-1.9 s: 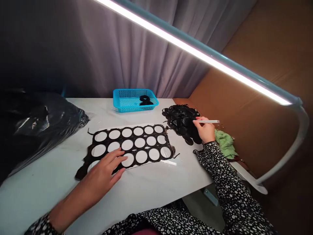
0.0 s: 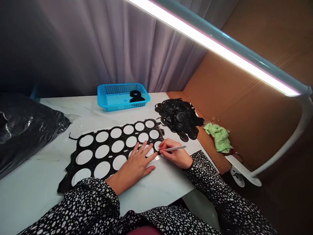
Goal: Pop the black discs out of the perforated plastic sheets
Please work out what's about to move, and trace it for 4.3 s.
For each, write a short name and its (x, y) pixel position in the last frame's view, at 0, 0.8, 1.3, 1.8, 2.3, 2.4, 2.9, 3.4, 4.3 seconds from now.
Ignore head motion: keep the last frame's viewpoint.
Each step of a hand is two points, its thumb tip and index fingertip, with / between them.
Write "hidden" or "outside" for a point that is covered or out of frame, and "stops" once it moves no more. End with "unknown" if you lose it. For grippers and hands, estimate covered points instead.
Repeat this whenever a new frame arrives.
white pen-shaped tool: (173, 149) (171, 128) (167, 133) (162, 147) (172, 119) (165, 126) (162, 129) (160, 133) (160, 123)
bunch of thin black rings: hidden hidden hidden (153, 135) (154, 127) (147, 141) (144, 140) (145, 140) hidden
left hand: (155, 165)/(159, 154) (156, 159)/(156, 144) (156, 160)/(156, 146) (155, 160)/(156, 146) (148, 144)/(147, 130) (146, 139)/(145, 128) (143, 135)/(144, 130) (142, 136)/(145, 133) (151, 148)/(152, 136)
right hand: (160, 151)/(164, 154) (160, 133)/(163, 135) (155, 138)/(158, 140) (154, 139)/(153, 140) (159, 121)/(163, 125) (152, 130)/(157, 133) (151, 134)/(156, 136) (152, 142)/(156, 142) (150, 129)/(153, 130)

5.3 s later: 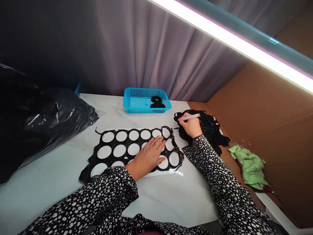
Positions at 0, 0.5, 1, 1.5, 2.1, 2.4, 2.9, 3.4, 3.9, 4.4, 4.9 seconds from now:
white pen-shaped tool: (189, 117) (168, 132) (167, 136) (179, 117) (185, 141) (184, 143) (187, 139) (174, 148) (173, 149) (185, 134) (181, 164)
bunch of thin black rings: hidden hidden (163, 130) (172, 118) (162, 151) (161, 151) (167, 144) (167, 142) (166, 142) (176, 129) (171, 155)
left hand: (164, 156)/(165, 143) (159, 157)/(158, 144) (159, 157)/(158, 144) (158, 157)/(158, 144) (162, 146)/(163, 144) (161, 142)/(160, 142) (158, 153)/(159, 147) (162, 178)/(162, 161) (159, 179)/(161, 162) (159, 178)/(162, 163) (156, 184)/(161, 168)
right hand: (181, 118)/(182, 121) (158, 137)/(162, 138) (157, 139)/(160, 141) (176, 116)/(176, 118) (169, 145)/(173, 148) (169, 148)/(174, 149) (176, 140)/(180, 142) (160, 151)/(163, 154) (161, 151)/(163, 153) (179, 130)/(177, 130) (166, 164)/(168, 168)

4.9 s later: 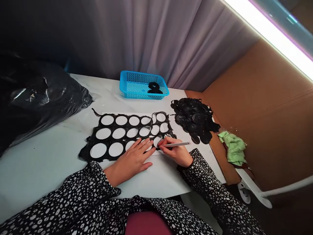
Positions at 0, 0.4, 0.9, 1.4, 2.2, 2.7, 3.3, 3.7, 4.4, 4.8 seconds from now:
white pen-shaped tool: (175, 145) (173, 149) (169, 164) (177, 135) (160, 157) (182, 125) (159, 136) (158, 138) (166, 129) (177, 127)
bunch of thin black rings: (166, 137) (166, 138) (164, 141) (160, 133) (153, 143) (170, 120) (149, 130) (149, 130) (154, 125) (153, 137)
left hand: (151, 163)/(156, 150) (152, 162)/(157, 150) (149, 163)/(156, 150) (143, 166)/(146, 153) (139, 169)/(144, 155) (136, 169)/(143, 156) (142, 158)/(143, 143) (141, 158)/(144, 143) (140, 159)/(143, 144) (142, 146)/(144, 131)
right hand: (161, 145)/(163, 149) (159, 149)/(161, 152) (160, 148)/(157, 148) (163, 135)/(165, 139) (146, 155)/(146, 157) (172, 122)/(171, 125) (146, 140)/(150, 143) (146, 141)/(148, 144) (160, 124)/(159, 126) (162, 128)/(167, 132)

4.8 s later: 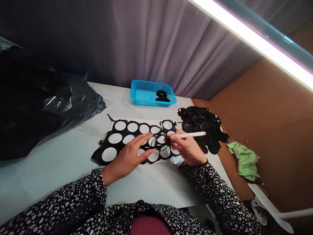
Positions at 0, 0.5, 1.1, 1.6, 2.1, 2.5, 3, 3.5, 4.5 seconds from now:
white pen-shaped tool: (187, 135) (185, 143) (178, 143) (168, 126) (165, 129) (164, 132) (185, 108) (152, 126) (175, 113)
bunch of thin black rings: (163, 144) (161, 150) (160, 152) (162, 123) (161, 124) (161, 124) (156, 123) (150, 122) (162, 115)
left hand: (152, 151)/(154, 137) (155, 139)/(161, 139) (154, 143)/(156, 140) (151, 147)/(151, 134) (151, 148)/(151, 133) (151, 148)/(151, 133) (150, 148)/(150, 132) (140, 147)/(138, 135) (139, 147)/(137, 134)
right hand: (172, 135)/(177, 139) (168, 146)/(171, 149) (170, 143)/(173, 145) (155, 129)/(157, 131) (153, 132)/(155, 134) (152, 134)/(154, 136) (173, 109)/(175, 111) (141, 131)/(145, 132) (163, 116)/(166, 118)

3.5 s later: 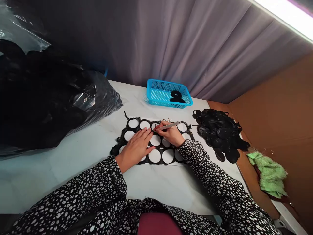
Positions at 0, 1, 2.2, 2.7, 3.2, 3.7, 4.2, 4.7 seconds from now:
white pen-shaped tool: (168, 126) (193, 115) (165, 151) (183, 150) (172, 165) (168, 172) (195, 146) (186, 146)
bunch of thin black rings: (166, 122) (178, 116) (159, 136) (166, 143) (159, 155) (163, 149) (169, 150) (165, 154)
left hand: (155, 147)/(153, 134) (155, 146)/(153, 133) (150, 158)/(154, 149) (149, 174)/(154, 164) (149, 178)/(153, 166) (148, 176)/(153, 166) (154, 166)/(158, 148) (163, 151)/(170, 143)
right hand: (157, 131)/(161, 132) (180, 117)/(183, 120) (160, 142)/(158, 143) (166, 151)/(171, 154) (156, 164)/(160, 167) (160, 155)/(158, 155) (174, 149)/(180, 151) (172, 150)/(176, 152)

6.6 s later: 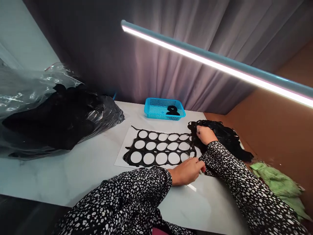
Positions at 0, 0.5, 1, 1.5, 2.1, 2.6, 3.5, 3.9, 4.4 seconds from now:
white pen-shaped tool: (218, 127) (222, 127) (164, 131) (161, 137) (162, 129) (163, 122) (168, 117) (171, 118) (170, 116)
bunch of thin black rings: hidden hidden hidden hidden (170, 118) (152, 128) (158, 123) (161, 123) (159, 120)
left hand: (199, 171)/(206, 171) (152, 150)/(153, 138) (151, 152)/(153, 143) (151, 154)/(152, 143) (151, 153)/(153, 145) (147, 147)/(147, 138) (155, 131)/(157, 121) (157, 131)/(159, 120) (153, 128)/(157, 120)
right hand: (199, 132)/(197, 133) (206, 121)/(210, 122) (152, 135)/(155, 136) (152, 138)/(154, 139) (170, 119)/(170, 121) (153, 126)/(159, 128) (156, 117)/(160, 118) (161, 116)/(163, 116) (161, 114)/(164, 115)

